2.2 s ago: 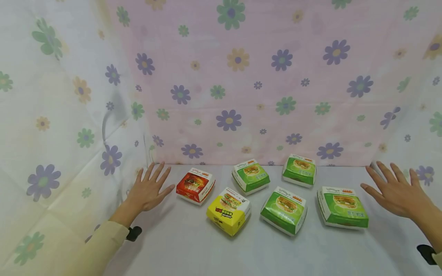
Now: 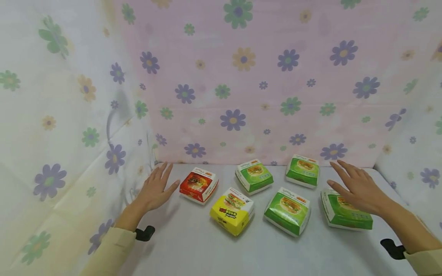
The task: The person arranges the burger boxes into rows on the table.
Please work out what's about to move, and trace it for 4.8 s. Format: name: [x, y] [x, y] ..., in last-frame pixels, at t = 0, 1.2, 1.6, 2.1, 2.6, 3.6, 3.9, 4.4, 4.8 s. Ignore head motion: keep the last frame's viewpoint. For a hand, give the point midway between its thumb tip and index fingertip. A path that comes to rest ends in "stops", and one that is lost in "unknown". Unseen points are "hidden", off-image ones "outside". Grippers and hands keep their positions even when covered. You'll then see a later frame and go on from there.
left hand: [171, 173] [178, 175] [179, 177] [180, 178] [181, 179] [183, 182] [183, 184] [185, 183] [185, 177]
right hand: [324, 172] [283, 177] [268, 177] [247, 175] [227, 173] [210, 174] [207, 175] [210, 182] [211, 185]

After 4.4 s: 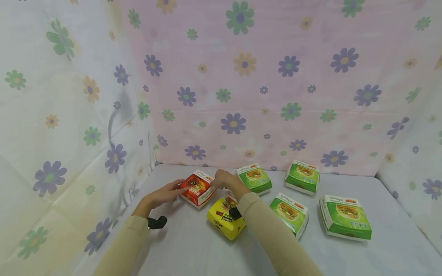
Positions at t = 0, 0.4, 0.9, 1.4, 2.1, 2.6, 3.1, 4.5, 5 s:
red and white burger box: [198, 189] [200, 188] [200, 188] [199, 187] [200, 187] [203, 187] [203, 187] [205, 185] [206, 185]

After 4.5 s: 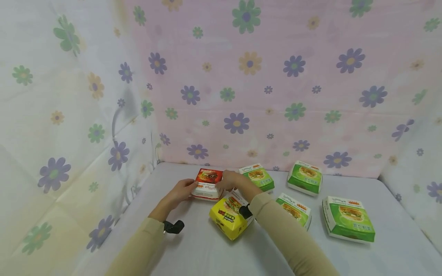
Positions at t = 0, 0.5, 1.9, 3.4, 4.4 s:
red and white burger box: [208, 184] [209, 184] [214, 171] stops
left hand: [192, 182] [193, 181] [200, 169] [206, 196] [217, 207]
right hand: [214, 184] [214, 183] [218, 176] [238, 195] [238, 208]

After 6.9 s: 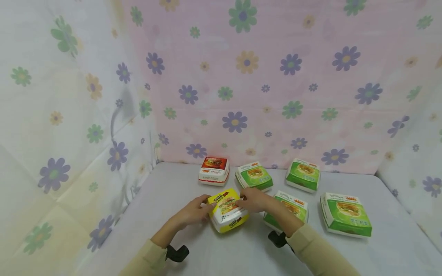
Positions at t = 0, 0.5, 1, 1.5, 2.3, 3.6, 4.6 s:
yellow and white burger box: [228, 210] [227, 210] [226, 210] [224, 209] [204, 208] stops
left hand: [211, 202] [209, 197] [210, 203] [208, 202] [189, 199] [190, 186] [212, 176]
right hand: [234, 203] [236, 203] [234, 206] [230, 206] [211, 207] [220, 203] [253, 190]

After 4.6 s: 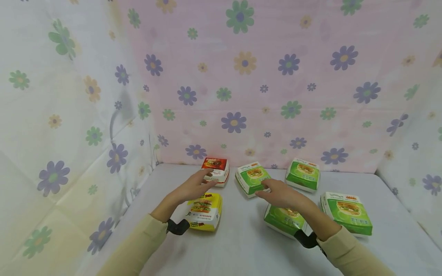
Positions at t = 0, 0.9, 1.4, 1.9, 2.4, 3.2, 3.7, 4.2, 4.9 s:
green and white burger box: [253, 178] [253, 178] [254, 178] [256, 178] [259, 180] [259, 180] stops
left hand: [211, 176] [231, 169] [236, 171] [239, 171] [245, 185] [243, 181] [244, 186] [243, 171] [245, 185]
right hand: [253, 190] [264, 175] [263, 182] [264, 182] [266, 173] [268, 184] [270, 177] [269, 183] [267, 172]

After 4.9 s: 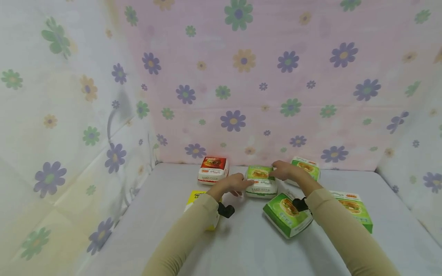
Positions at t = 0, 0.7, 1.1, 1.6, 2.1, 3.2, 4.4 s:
green and white burger box: [261, 181] [261, 181] [260, 176] [258, 171] stops
left hand: [245, 184] [247, 187] [246, 181] [245, 176] [244, 176] [262, 200] [265, 199]
right hand: [266, 171] [268, 186] [265, 182] [262, 176] [263, 177] [288, 193] [291, 209]

